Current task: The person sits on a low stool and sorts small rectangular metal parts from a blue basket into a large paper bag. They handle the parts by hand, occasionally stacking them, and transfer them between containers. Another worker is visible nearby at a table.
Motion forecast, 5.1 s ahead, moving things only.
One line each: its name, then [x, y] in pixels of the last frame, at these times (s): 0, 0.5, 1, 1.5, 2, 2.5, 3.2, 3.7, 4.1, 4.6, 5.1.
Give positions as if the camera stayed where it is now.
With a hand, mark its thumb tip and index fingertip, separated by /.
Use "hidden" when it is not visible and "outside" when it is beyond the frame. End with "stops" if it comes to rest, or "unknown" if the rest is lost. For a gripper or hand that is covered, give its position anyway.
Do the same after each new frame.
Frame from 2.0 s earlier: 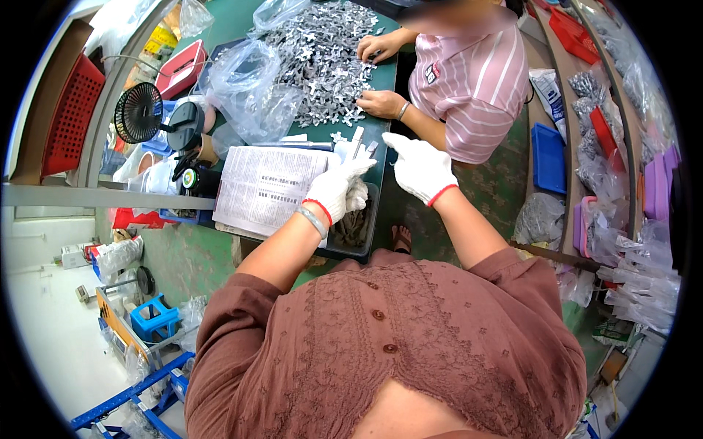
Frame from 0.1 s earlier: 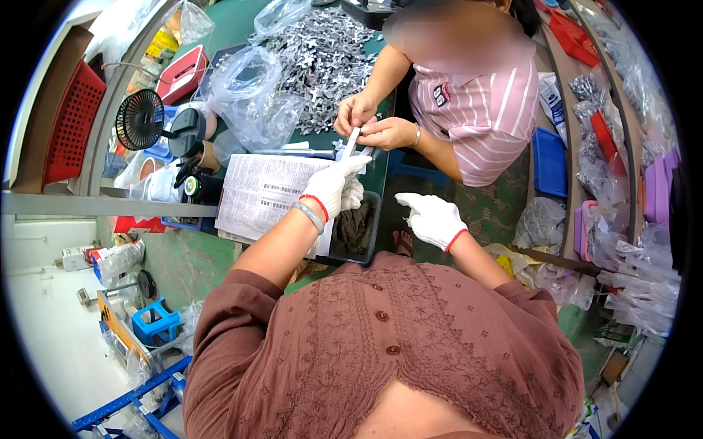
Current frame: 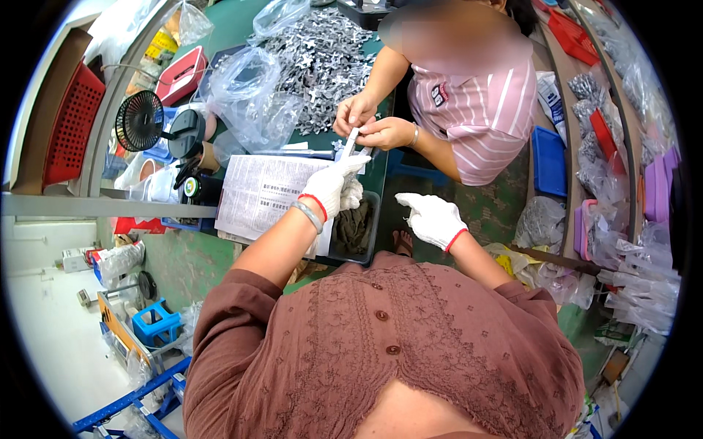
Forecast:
small stack of rectangular metal frames: [350, 148] [350, 149] [351, 149] [354, 150] [347, 151] [344, 161] [322, 186] [264, 274] [219, 339] [188, 361] [136, 337]
left hand: [360, 159]/[363, 166] [360, 156]/[364, 165] [359, 152]/[365, 161] [361, 149]/[363, 167] [353, 165]/[351, 181] [353, 179]/[346, 183] [324, 211]/[330, 217] [275, 291]/[294, 286] [232, 352]/[240, 336] [196, 370]/[201, 359] [137, 341]/[145, 338]

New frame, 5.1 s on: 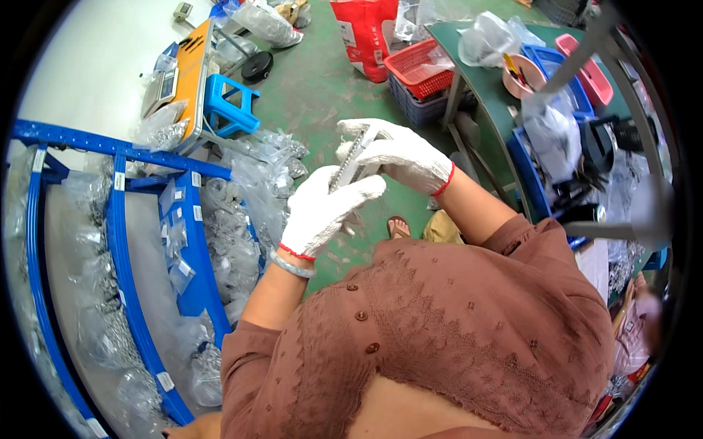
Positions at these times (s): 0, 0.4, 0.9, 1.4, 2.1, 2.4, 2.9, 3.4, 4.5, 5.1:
small stack of rectangular metal frames: [353, 160] [271, 65] outside outside outside outside outside hidden hidden hidden
left hand: [380, 186]/[364, 182] [283, 71]/[278, 74] outside outside outside outside outside outside stops
right hand: [363, 151]/[345, 130] [274, 50]/[270, 50] outside outside outside outside outside outside outside outside

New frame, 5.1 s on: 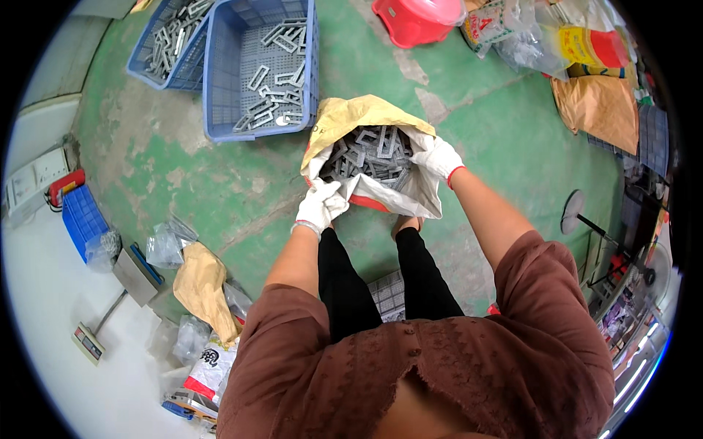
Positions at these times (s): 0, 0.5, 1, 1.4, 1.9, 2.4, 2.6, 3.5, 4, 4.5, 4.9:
large yellow paper sack with white lining: [372, 155] [369, 165] [361, 161] [364, 157] [347, 162] stops
low round red plastic stool: [417, 19] [417, 19] [417, 19] [417, 19] [417, 19] [417, 19] [417, 19] [425, 16] [424, 8] [382, 19] [382, 19]
blue plastic basket with a few metal parts: [261, 68] [261, 68] [261, 68] [261, 68] [261, 68] [261, 68] [261, 68] [261, 68] [261, 68] [261, 68] [274, 60]
left hand: [333, 186]/[329, 184] [321, 217]/[316, 220] [300, 197]/[299, 200] [311, 199]/[300, 207] [331, 269]/[322, 271] [317, 224]/[306, 228] [243, 108]/[234, 131] [283, 53]/[287, 70] [328, 55]/[333, 66] [341, 55]/[356, 62] [305, 49]/[314, 57]
right hand: [413, 159]/[422, 138] [413, 178]/[419, 180] [418, 153]/[421, 151] [417, 163]/[429, 156] [552, 166]/[550, 162] [518, 42]/[517, 41] [512, 13]/[510, 11] [452, 27]/[444, 25] [428, 35]/[431, 40] outside outside

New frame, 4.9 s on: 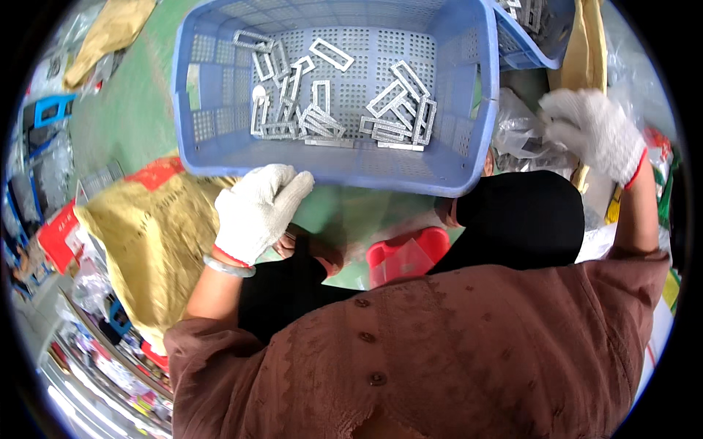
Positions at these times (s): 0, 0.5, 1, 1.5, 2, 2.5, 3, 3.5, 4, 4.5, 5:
blue plastic basket with a few metal parts: [335, 93] [329, 79] stops
rectangular silver metal frame: hidden hidden hidden hidden hidden hidden hidden hidden hidden [259, 40] [207, 265]
rectangular silver metal frame: hidden hidden hidden hidden hidden hidden hidden hidden hidden [324, 64] [308, 266]
rectangular silver metal frame: hidden hidden hidden hidden hidden hidden hidden hidden hidden [322, 98] [271, 276]
left hand: [304, 179]/[289, 193] [306, 165]/[299, 150] [338, 154]/[333, 147] [295, 119]/[282, 112] [327, 96]/[291, 97] [310, 136]/[304, 106] [325, 115]/[332, 104] [326, 114]/[325, 107] [304, 138]/[307, 122] [298, 58]/[311, 52] [290, 294]/[299, 183]
right hand: [560, 131]/[556, 117] [485, 120]/[467, 79] [430, 190]/[438, 165] [433, 190]/[443, 157] [462, 114]/[435, 59] [481, 115]/[444, 68] [454, 104]/[425, 48] [475, 108]/[437, 57] [439, 99]/[415, 47] [394, 106]/[399, 36] [325, 335]/[296, 213]

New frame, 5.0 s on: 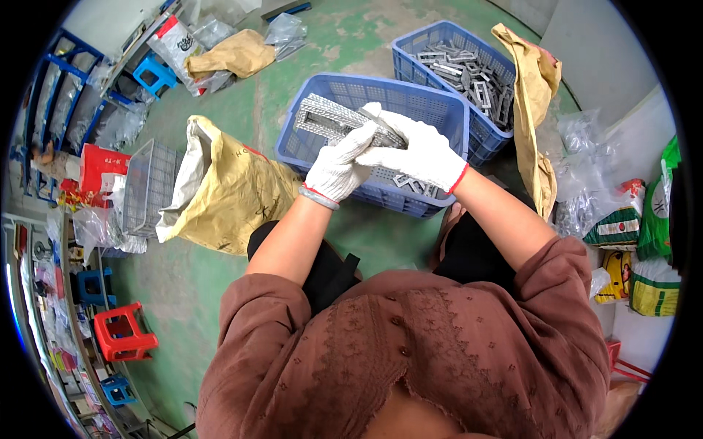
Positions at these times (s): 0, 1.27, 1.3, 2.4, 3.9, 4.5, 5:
rectangular silver metal frame: [333, 116] [398, 127] [402, 124] [389, 133] [196, 138] hidden hidden
rectangular silver metal frame: [371, 128] [422, 117] [415, 127] [414, 115] [411, 130] [382, 129] [391, 128]
rectangular silver metal frame: [354, 132] [403, 156] [399, 158] [402, 152] [402, 159] [378, 156] [390, 154]
left hand: [364, 127]/[377, 107] [385, 147]/[381, 141] [381, 146]/[381, 139] [360, 146]/[353, 122] [180, 142]/[188, 133] [371, 175]/[331, 153] [383, 152]/[373, 146]
right hand: [366, 159]/[371, 120] [408, 109]/[392, 114] [413, 107]/[395, 113] [434, 92]/[408, 108] [412, 104]/[393, 128] [420, 96]/[368, 120] [436, 97]/[378, 115]

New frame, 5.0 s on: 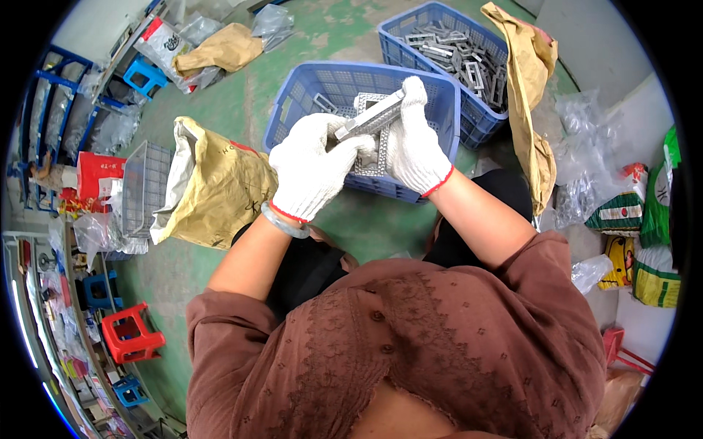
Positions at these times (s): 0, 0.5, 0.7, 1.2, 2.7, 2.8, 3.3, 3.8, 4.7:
rectangular silver metal frame: [370, 115] [351, 119] [357, 121] [354, 116] [357, 80] [377, 73] [587, 200] [560, 247] hidden
rectangular silver metal frame: [371, 143] [372, 142] [374, 148] [377, 146] [415, 116] [444, 115] [587, 242] [565, 269] [546, 239]
left hand: [363, 141]/[353, 135] [327, 140]/[323, 116] [321, 142]/[314, 117] [324, 140]/[316, 118] [320, 103]/[321, 93] [335, 93]/[337, 83] [575, 191]/[571, 195] [565, 221]/[559, 218] [436, 113]/[432, 113]
right hand: [417, 79]/[358, 102] [384, 98]/[354, 106] [367, 116]/[351, 113] [361, 122]/[348, 116] [403, 81]/[389, 99] [432, 80]/[411, 94] [600, 209]/[588, 198] [573, 253]/[570, 249] [562, 219]/[550, 227]

